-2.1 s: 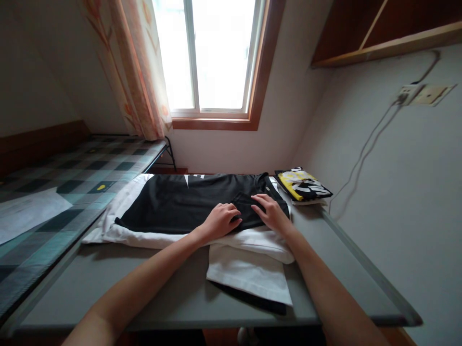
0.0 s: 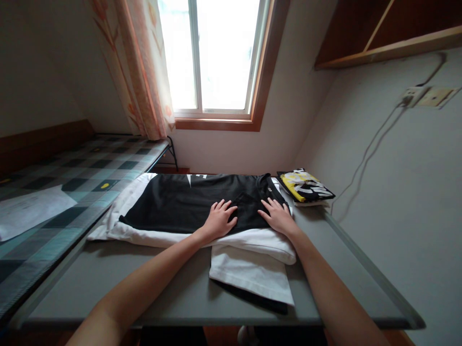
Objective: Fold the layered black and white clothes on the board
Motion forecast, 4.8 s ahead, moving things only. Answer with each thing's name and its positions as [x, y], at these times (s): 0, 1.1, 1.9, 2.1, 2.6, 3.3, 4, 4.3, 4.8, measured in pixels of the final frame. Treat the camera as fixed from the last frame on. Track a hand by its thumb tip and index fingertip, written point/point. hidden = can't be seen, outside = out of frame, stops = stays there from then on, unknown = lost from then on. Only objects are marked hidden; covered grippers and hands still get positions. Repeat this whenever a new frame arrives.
right hand: [259, 211]/[261, 201] [271, 204]/[269, 206] [268, 207]/[266, 208] stops

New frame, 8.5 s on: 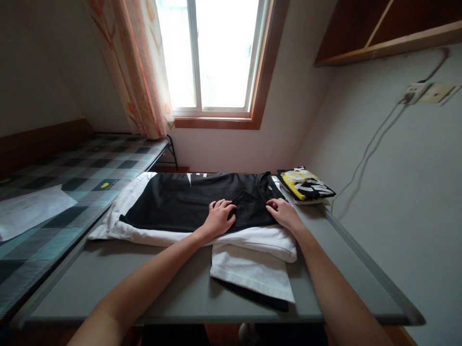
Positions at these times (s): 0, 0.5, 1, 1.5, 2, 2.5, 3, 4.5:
left hand: [234, 215]/[237, 208] [234, 215]/[237, 209] [234, 216]/[237, 209] [234, 216]/[237, 207] [212, 220]/[218, 208] [178, 217]/[180, 207] [184, 233]/[185, 230] [134, 197]/[131, 199]
right hand: [268, 207]/[266, 206] [268, 207]/[266, 206] [268, 207]/[266, 206] [268, 207]/[266, 205] [269, 207]/[267, 205] [264, 209]/[263, 205] [249, 228]/[244, 219] [284, 204]/[280, 201]

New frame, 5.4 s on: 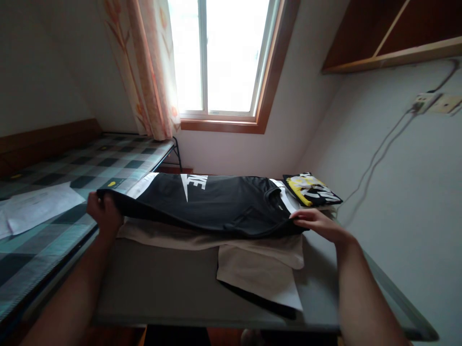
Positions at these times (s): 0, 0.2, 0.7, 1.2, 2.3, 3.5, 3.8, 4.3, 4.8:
left hand: [109, 195]/[107, 201] [122, 192]/[120, 196] [147, 201]/[143, 203] [141, 201]/[136, 193] [190, 218]/[192, 204] [182, 217]/[184, 204] [183, 228]/[187, 213] [184, 224]/[191, 220] [181, 220]/[187, 218]
right hand: [293, 223]/[290, 221] [288, 220]/[284, 219] [284, 209]/[281, 210] [283, 209]/[284, 212] [249, 223]/[246, 209] [264, 212]/[264, 201] [259, 219]/[257, 206] [259, 219]/[257, 206] [254, 229]/[249, 213]

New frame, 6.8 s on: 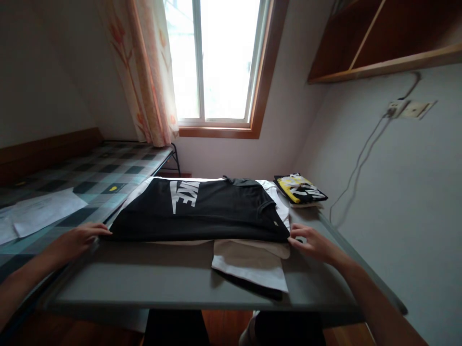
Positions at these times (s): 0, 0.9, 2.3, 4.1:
right hand: [288, 238]/[291, 247] [262, 186]/[263, 190] [246, 169]/[244, 168] [261, 195]/[258, 190]

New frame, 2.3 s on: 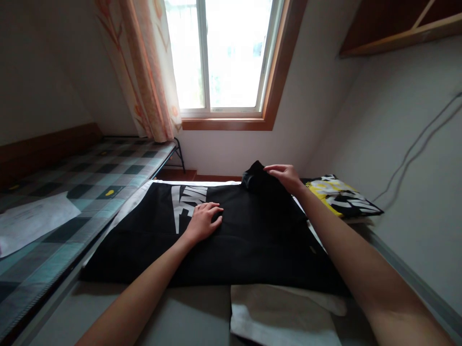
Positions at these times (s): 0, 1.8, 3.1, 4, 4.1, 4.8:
left hand: [221, 217]/[224, 211] [244, 189]/[243, 194] [239, 200]/[243, 194] [255, 207]/[251, 194] [246, 202]/[243, 190] [170, 191]/[177, 186]
right hand: [267, 172]/[263, 170] [286, 204]/[281, 197] [279, 205]/[275, 202] [266, 205]/[269, 195] [266, 205]/[269, 195] unknown

